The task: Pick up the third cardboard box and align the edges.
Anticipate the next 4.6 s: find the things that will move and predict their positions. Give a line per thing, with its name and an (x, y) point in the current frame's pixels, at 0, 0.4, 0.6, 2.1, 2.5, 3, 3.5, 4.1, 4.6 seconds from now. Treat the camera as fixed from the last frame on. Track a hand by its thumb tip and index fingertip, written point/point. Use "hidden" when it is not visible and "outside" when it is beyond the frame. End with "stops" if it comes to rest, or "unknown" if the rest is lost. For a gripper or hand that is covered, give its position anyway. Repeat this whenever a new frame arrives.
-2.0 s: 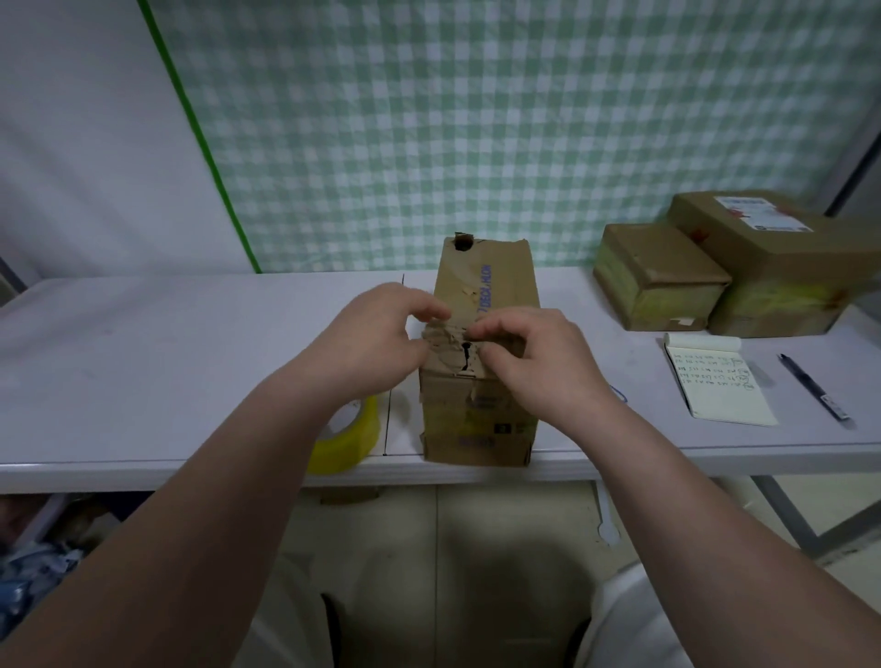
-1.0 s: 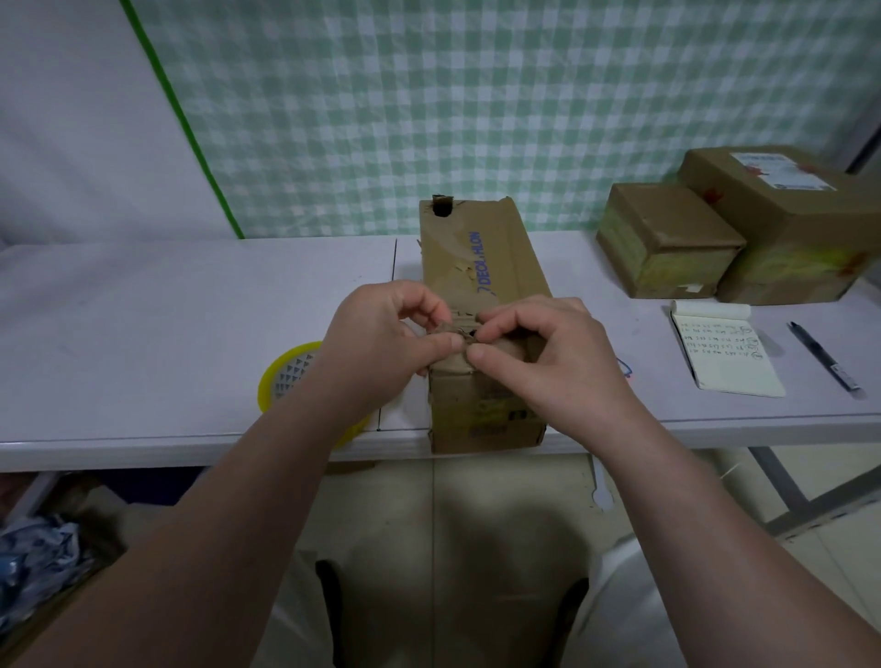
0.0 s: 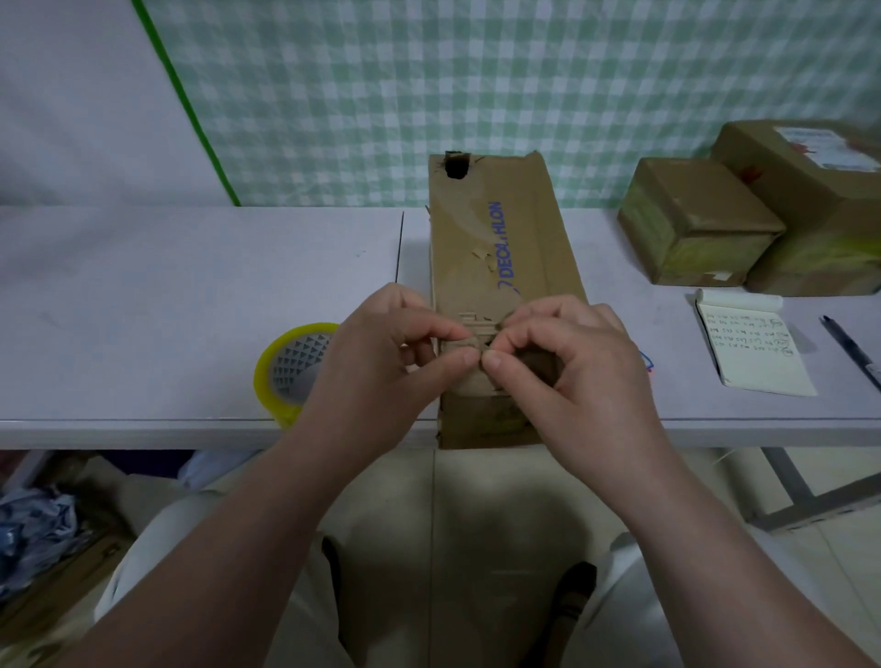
Decathlon cardboard box: (502, 289) (513, 294) (516, 294) (523, 300) (517, 303) (516, 304) (511, 303) (504, 301) (505, 305)
left hand: (491, 350)/(484, 335) (460, 357)/(457, 354) (464, 375)/(455, 386) (459, 405)/(465, 402) (449, 406)/(453, 398) (447, 405)/(466, 394) (448, 401)/(477, 377) (450, 399)/(474, 398) (453, 390)/(454, 392)
right hand: (486, 352)/(487, 359) (489, 366)/(499, 385) (495, 379)/(506, 406) (494, 411)/(498, 416) (479, 414)/(482, 424) (449, 430)/(451, 411) (459, 402)/(455, 405) (462, 407)/(463, 424) (460, 392)/(464, 403)

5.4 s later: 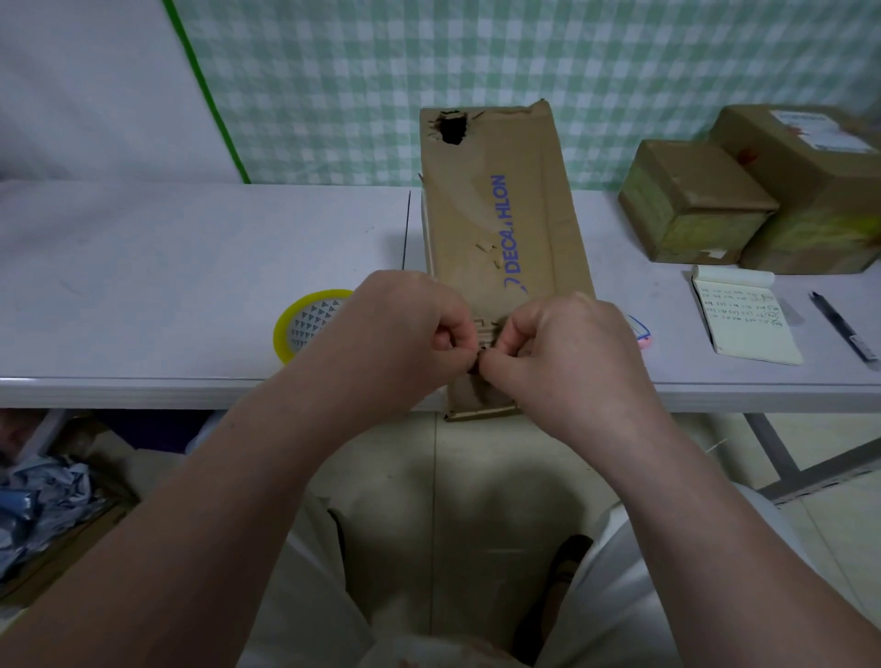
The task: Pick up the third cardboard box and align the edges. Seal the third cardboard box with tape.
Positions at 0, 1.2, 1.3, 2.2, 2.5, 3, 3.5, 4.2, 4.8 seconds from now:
yellow tape roll: (325, 337) (325, 337) (325, 337) (325, 337) (325, 337) (325, 337) (325, 337) (328, 336) (387, 371)
left hand: (463, 355)/(465, 365) (468, 284)/(479, 283) (471, 285)/(484, 284) (457, 270)/(477, 269) (468, 266)/(481, 263) (447, 276)/(470, 270) (451, 263)/(470, 264) (387, 320)/(372, 288) (400, 365)/(357, 269)
right hand: (487, 352)/(497, 373) (493, 280)/(501, 299) (493, 282)/(500, 301) (525, 282)/(515, 281) (485, 289)/(500, 297) (489, 269)/(497, 291) (487, 266)/(496, 285) (436, 302)/(453, 249) (423, 300)/(435, 326)

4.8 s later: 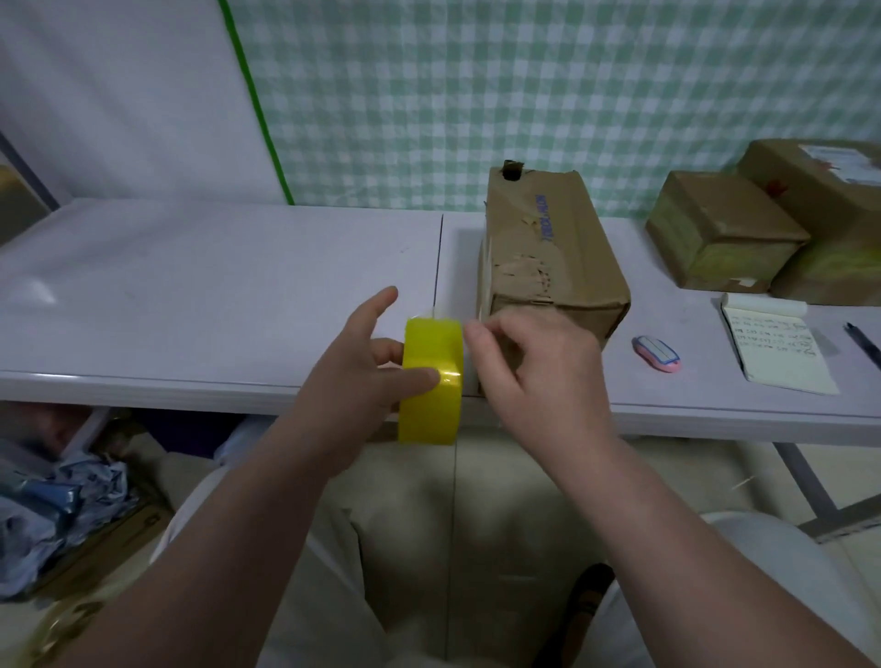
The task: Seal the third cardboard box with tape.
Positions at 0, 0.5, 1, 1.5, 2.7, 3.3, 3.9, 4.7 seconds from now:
yellow tape roll: (431, 381) (449, 426) (449, 426) (469, 426) (631, 385) (685, 368) (669, 372) (656, 375)
left hand: (440, 377)/(401, 286) (424, 364)/(434, 348) (407, 343)/(410, 359) (417, 277)/(418, 298) (532, 208)/(533, 229) (563, 199)/(554, 227) (548, 214)/(534, 233) (532, 227)/(520, 219)
right hand: (467, 316)/(475, 341) (442, 397)/(453, 414) (427, 391)/(438, 400) (474, 336)/(473, 390) (630, 291)/(628, 350) (670, 272)/(666, 341) (653, 296)/(658, 331) (634, 300)/(625, 344)

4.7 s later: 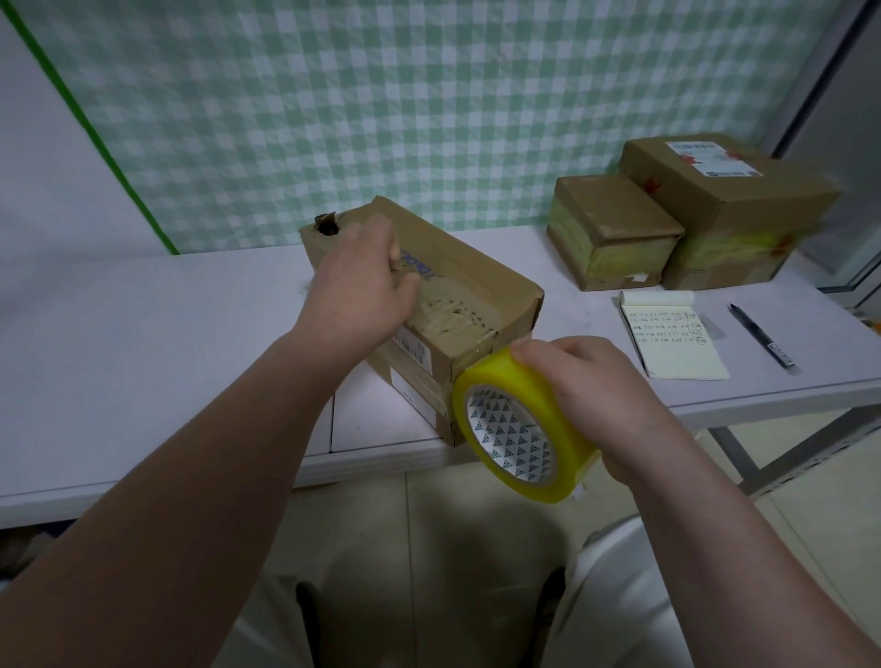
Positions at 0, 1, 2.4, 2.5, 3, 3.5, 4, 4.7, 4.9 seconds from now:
Decathlon cardboard box: (424, 314) (424, 308) (399, 323) (398, 322) (398, 317) stops
yellow tape roll: (526, 423) (518, 426) (340, 447) (332, 444) (354, 460) (351, 505) (360, 489) (397, 480) (392, 480)
left hand: (407, 264)/(392, 258) (457, 334)/(480, 307) (356, 368)/(374, 358) (344, 360)/(365, 356) (368, 404)/(341, 374) (363, 428)/(375, 422) (366, 418)/(379, 396) (396, 414)/(400, 393) (392, 415)/(392, 392)
right hand: (508, 334)/(513, 376) (508, 340)/(509, 377) (380, 324)/(401, 363) (360, 290)/(371, 308) (304, 361)/(311, 286) (314, 356)/(311, 285) (313, 366)/(309, 286) (533, 330)/(521, 331) (552, 384)/(549, 353)

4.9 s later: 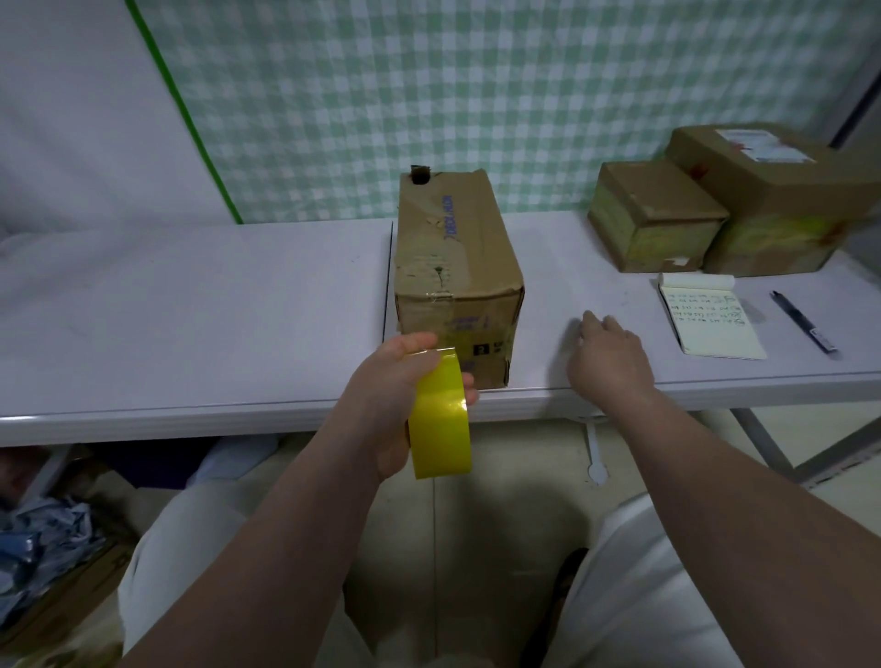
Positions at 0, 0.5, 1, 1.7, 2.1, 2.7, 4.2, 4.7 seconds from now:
yellow tape roll: (439, 413) (427, 409) (418, 412) (416, 414) (411, 412) (382, 441) (412, 438) (410, 438)
small pink box cutter: hidden (563, 345) (489, 334) (413, 321) (459, 326) (472, 338) (458, 359) (462, 346)
left hand: (443, 355)/(443, 337) (432, 345)/(440, 341) (421, 342)/(436, 345) (424, 343)/(440, 349) (422, 347)/(430, 349) (425, 374)/(430, 388) (430, 386)/(430, 348) (422, 380)/(429, 373)
right hand: (587, 352)/(586, 325) (565, 342)/(559, 327) (473, 327)/(469, 314) (437, 339)/(426, 332) (468, 331)/(468, 334) (464, 328)/(457, 320) (441, 358)/(440, 386) (433, 356)/(444, 373)

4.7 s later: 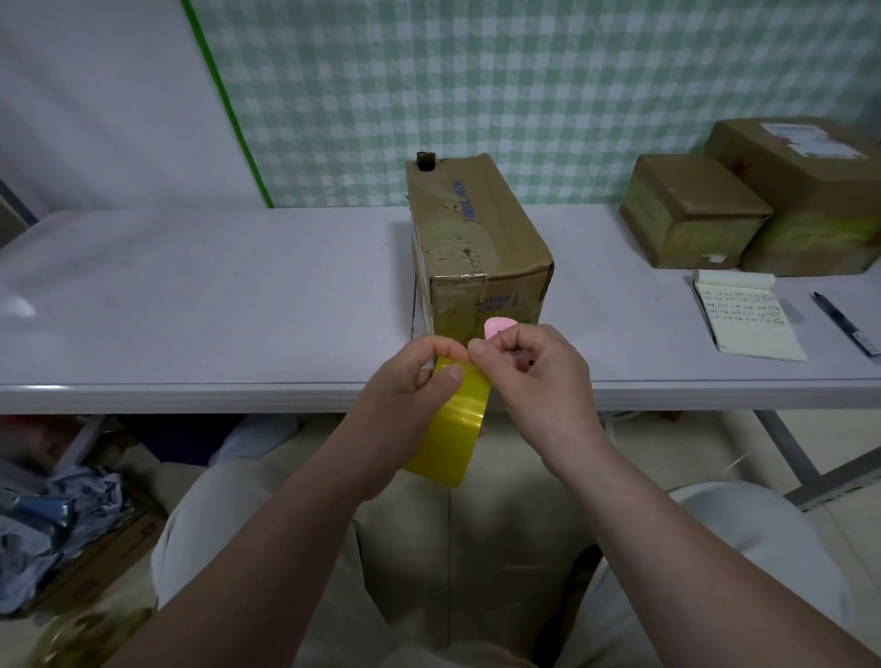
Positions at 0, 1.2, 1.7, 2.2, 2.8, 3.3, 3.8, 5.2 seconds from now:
Decathlon cardboard box: (478, 258) (478, 258) (469, 250) (470, 250) (474, 250) (471, 252) (473, 251) (466, 197)
yellow tape roll: (449, 420) (340, 339) stops
small pink box cutter: (502, 332) hidden hidden hidden hidden hidden (577, 329) (577, 329)
left hand: (461, 365)/(469, 358) (451, 279)/(430, 222) (452, 303)/(441, 240) (479, 280)/(439, 244) (499, 285)/(434, 258) (452, 293)/(441, 240) (434, 299)/(411, 192) (421, 251)/(443, 106)
right hand: (471, 341)/(482, 359) (545, 228)/(532, 215) (488, 249)/(481, 231) (488, 252)/(482, 235) (489, 254)/(483, 237) (487, 255)/(482, 232) (420, 283)/(433, 248) (501, 262)/(505, 130)

